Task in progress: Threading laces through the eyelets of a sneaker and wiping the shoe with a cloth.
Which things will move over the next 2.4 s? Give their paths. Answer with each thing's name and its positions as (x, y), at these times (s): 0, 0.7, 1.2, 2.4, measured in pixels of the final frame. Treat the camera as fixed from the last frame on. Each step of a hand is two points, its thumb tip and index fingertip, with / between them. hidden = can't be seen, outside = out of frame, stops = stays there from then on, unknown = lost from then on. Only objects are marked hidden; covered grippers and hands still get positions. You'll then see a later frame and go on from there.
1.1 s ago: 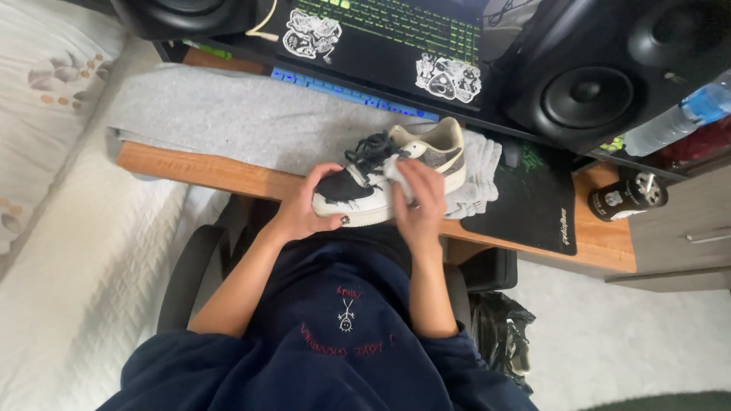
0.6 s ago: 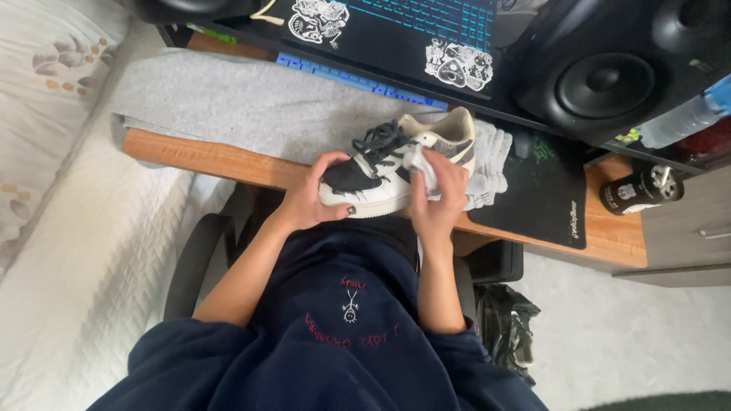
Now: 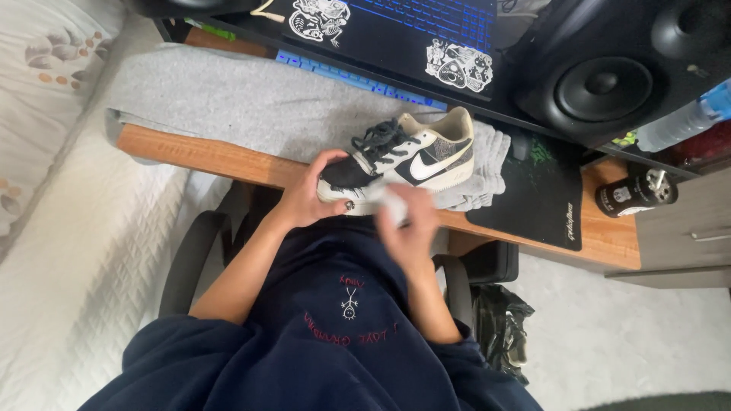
small white wiping cloth: (389, 203) (384, 194) (345, 204) (442, 174)
left hand: (352, 210)/(344, 155) (346, 179)/(344, 148) (336, 167)/(344, 147) (332, 161)/(340, 150)
right hand: (381, 204)/(389, 190) (377, 195)/(387, 182) (346, 207)/(347, 195) (435, 172)/(440, 163)

